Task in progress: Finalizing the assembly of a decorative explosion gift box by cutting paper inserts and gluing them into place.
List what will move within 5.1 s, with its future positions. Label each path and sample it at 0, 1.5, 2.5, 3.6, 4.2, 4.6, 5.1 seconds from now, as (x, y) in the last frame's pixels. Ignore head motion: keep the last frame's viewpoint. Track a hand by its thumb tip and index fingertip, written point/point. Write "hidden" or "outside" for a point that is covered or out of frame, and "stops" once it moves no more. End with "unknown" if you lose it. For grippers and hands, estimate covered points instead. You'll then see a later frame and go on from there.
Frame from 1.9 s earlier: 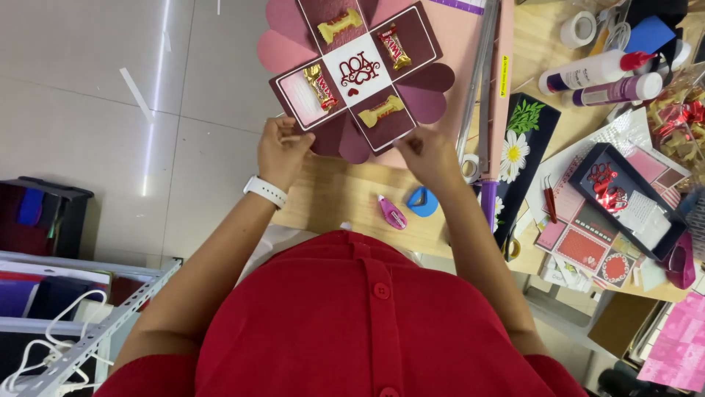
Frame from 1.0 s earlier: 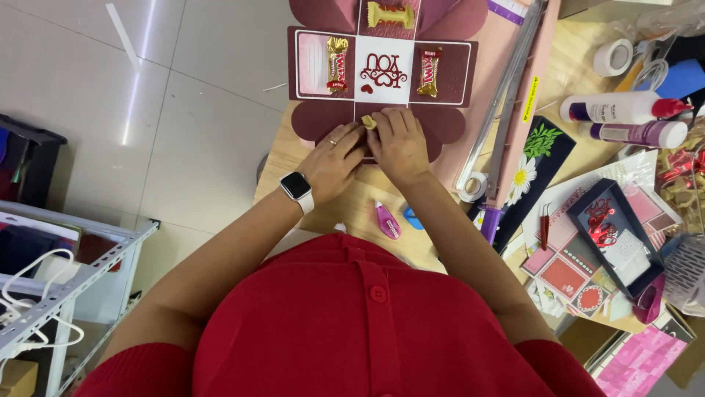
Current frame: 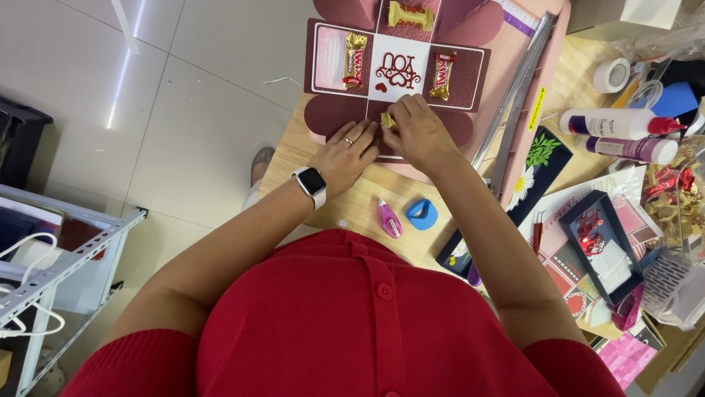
yellow wrapped mini chocolate: (394, 121) (404, 118) (399, 137) (396, 113) stops
left hand: (369, 160)/(373, 148) (369, 156)/(375, 146) (396, 136)/(386, 130) (380, 110)/(378, 100) (375, 111)/(369, 103) stops
right hand: (383, 128)/(392, 115) (398, 129)/(402, 111) (391, 150)/(399, 127) (419, 111)/(419, 107) (416, 115)/(429, 106) stops

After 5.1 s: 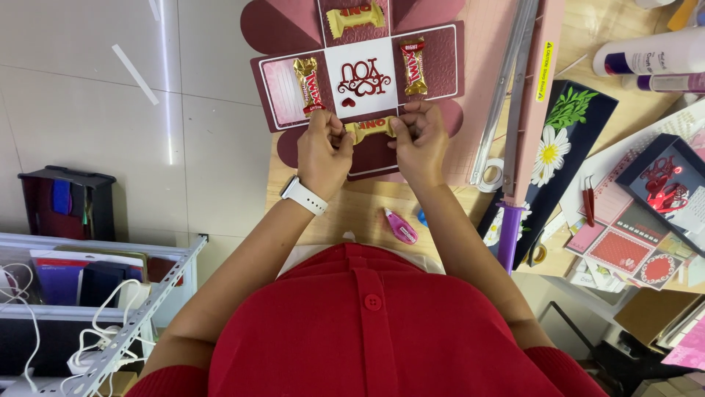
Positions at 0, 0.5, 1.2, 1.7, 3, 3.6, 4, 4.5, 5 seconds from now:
maroon and pink explosion gift box: (361, 77) (361, 77) (361, 77) (361, 77) (354, 62) (368, 73) stops
yellow wrapped mini chocolate: (370, 128) (370, 127) (372, 129) hidden (349, 121) stops
pink glue tape runner: (401, 227) (401, 227) (401, 227) (401, 227) (408, 220) (447, 228) stops
left hand: (347, 134)/(336, 128) (347, 133)/(337, 127) (370, 178)/(359, 134) (377, 183)/(370, 128) (292, 118)/(279, 107) (302, 129)/(290, 117) (240, 208)/(251, 156) (505, 188)/(515, 177) (520, 216)/(526, 217)
right hand: (396, 120)/(407, 108) (394, 119)/(406, 107) (418, 140)/(413, 119) (371, 153)/(371, 117) (404, 238)/(415, 222) (548, 268)/(554, 261) (636, 278)/(636, 281) (703, 303)/outside (676, 232)/(671, 238)

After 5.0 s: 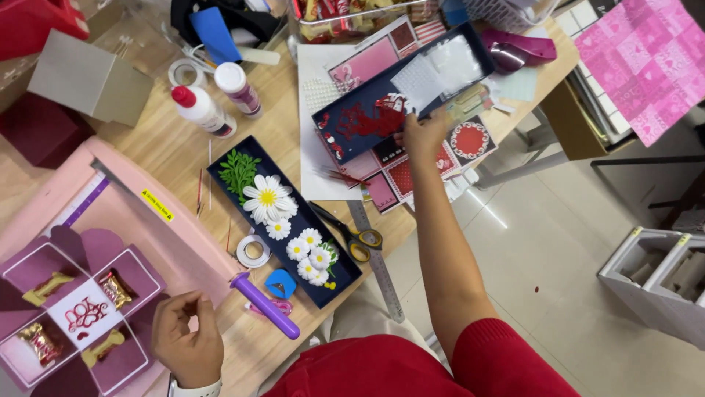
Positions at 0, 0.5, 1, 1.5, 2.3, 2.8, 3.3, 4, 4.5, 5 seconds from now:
navy tray of red foil die-cuts: (402, 94) (356, 25) hidden hidden hidden hidden hidden hidden hidden outside
clear sheet of adhesive pearls: (316, 95) (316, 95) (316, 95) (316, 95) (313, 97) (280, 195) stops
red, pink and black patterned paper sheet: (391, 146) (391, 146) (391, 146) (391, 146) (391, 146) (391, 146) (397, 115) (423, 103) (362, 114) (101, 313)
left hand: (201, 296)/(200, 295) (195, 306)/(192, 305) (188, 313)/(184, 313) (205, 295)/(201, 293) (165, 355)/(157, 357) (182, 334)/(178, 335) (110, 358)/(89, 363) (146, 359)/(130, 365) (75, 393)/(84, 396) (50, 368)/(54, 361)
right hand: (413, 114)/(425, 115) (403, 9)/(413, 6) (442, 22)/(464, 2) (416, 128)/(431, 113) (330, 106)/(330, 107) (322, 176)/(333, 161) (468, 155)/(480, 158) (481, 145)/(490, 162) (414, 205)/(432, 202) (216, 326)/(218, 313)

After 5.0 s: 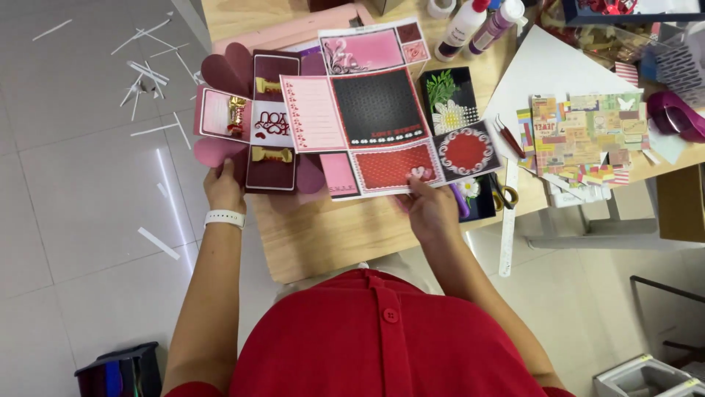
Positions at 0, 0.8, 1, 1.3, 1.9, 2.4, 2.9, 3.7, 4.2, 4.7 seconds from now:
maroon and pink explosion gift box: (271, 124) (76, 135) (179, 99) (412, 118) (559, 150) (551, 145) stops
red, pink and black patterned paper sheet: (378, 108) (316, 126) (316, 126) (316, 126) (316, 126) (312, 116) (295, 108) (301, 70) (299, 68) (324, 72)
pink paper trimmer with purple-handled blade arm: (402, 88) (402, 88) (402, 88) (402, 88) (402, 88) (402, 88) (403, 82) (407, 42) (409, 37) (406, 48)
left hand: (232, 153)/(229, 152) (15, 221)/(10, 226) (109, 177)/(84, 163) (331, 143)/(330, 140) (374, 147)/(367, 132) (318, 166)/(305, 113) (364, 153)/(347, 97) (379, 127)/(359, 67) (383, 113)/(351, 54) (346, 117)/(330, 73)
right hand: (412, 179)/(417, 170) (318, 221)/(318, 214) (374, 180)/(360, 163) (478, 171)/(478, 145) (580, 191)/(593, 189) (548, 201)/(566, 197) (444, 183)/(441, 167) (483, 149)/(470, 118) (484, 142)/(470, 113) (477, 162)/(464, 130)

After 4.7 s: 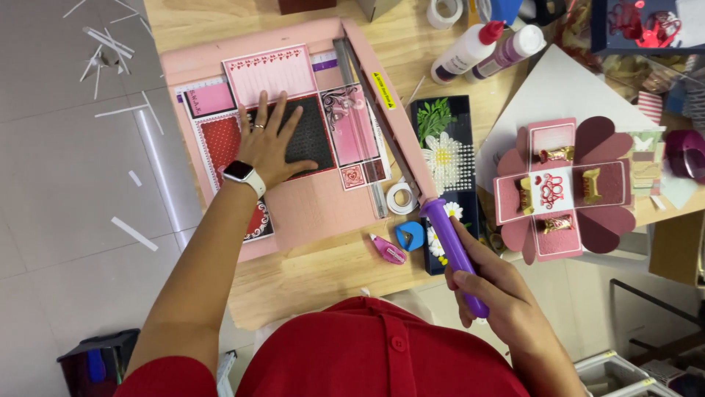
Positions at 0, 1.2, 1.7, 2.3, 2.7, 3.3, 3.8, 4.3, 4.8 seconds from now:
red, pink and black patterned paper sheet: (289, 137) (327, 145) (330, 139) (335, 138) (338, 137) (341, 138) (341, 142) (334, 151) (330, 160)
pink paper trimmer with purple-handled blade arm: (392, 110) (392, 119) (391, 122) (391, 129) (389, 131) (390, 132) (384, 141) stops
left hand: (323, 162)/(306, 105) (363, 154)/(336, 75) (368, 154)/(341, 66) (369, 153)/(344, 66) (370, 154)/(345, 64) (370, 153)/(345, 65) (368, 151)/(347, 66) (366, 153)/(347, 67) (342, 172)/(314, 119)
right hand: (462, 276)/(453, 221) (440, 260)/(430, 221) (434, 256)/(424, 229) (426, 254)/(415, 234) (424, 254)/(414, 234) (423, 254)/(413, 235) (410, 251)/(402, 232) (411, 254)/(402, 234) (430, 210)/(431, 209)

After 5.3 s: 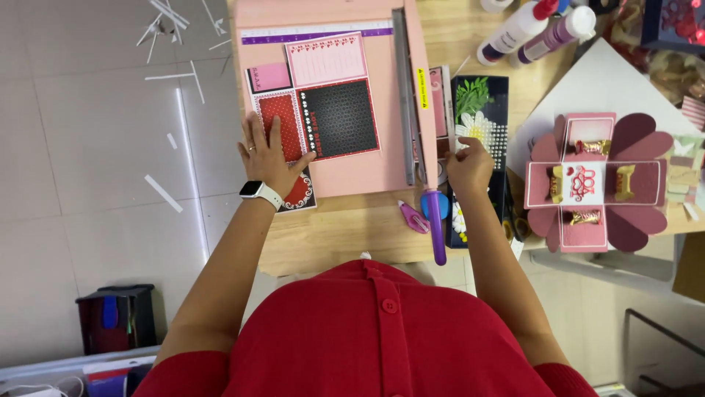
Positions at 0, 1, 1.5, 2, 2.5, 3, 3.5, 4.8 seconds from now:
red, pink and black patterned paper sheet: (337, 119) (332, 128) (332, 141) (335, 141) (325, 157) (314, 151) (320, 140) (348, 134)
pink patterned paper strip: (442, 110) (478, 139) stops
pink paper trimmer with purple-handled blade arm: (424, 106) (422, 108) (426, 104) (428, 98) (428, 95) (430, 93) (436, 90) (441, 82)
left hand: (315, 156)/(277, 117) (327, 160)/(307, 128) (342, 170)/(327, 142) (340, 167)/(325, 131) (327, 182)/(312, 118) (392, 158)/(395, 125) (392, 170)/(397, 148) (407, 137)/(401, 90)
right hand: (447, 156)/(458, 144) (423, 225)/(425, 219) (434, 228)/(434, 219) (441, 220)/(440, 210) (438, 219)/(438, 207) (438, 221)/(440, 207) (440, 219)/(439, 206) (455, 215)/(452, 200)

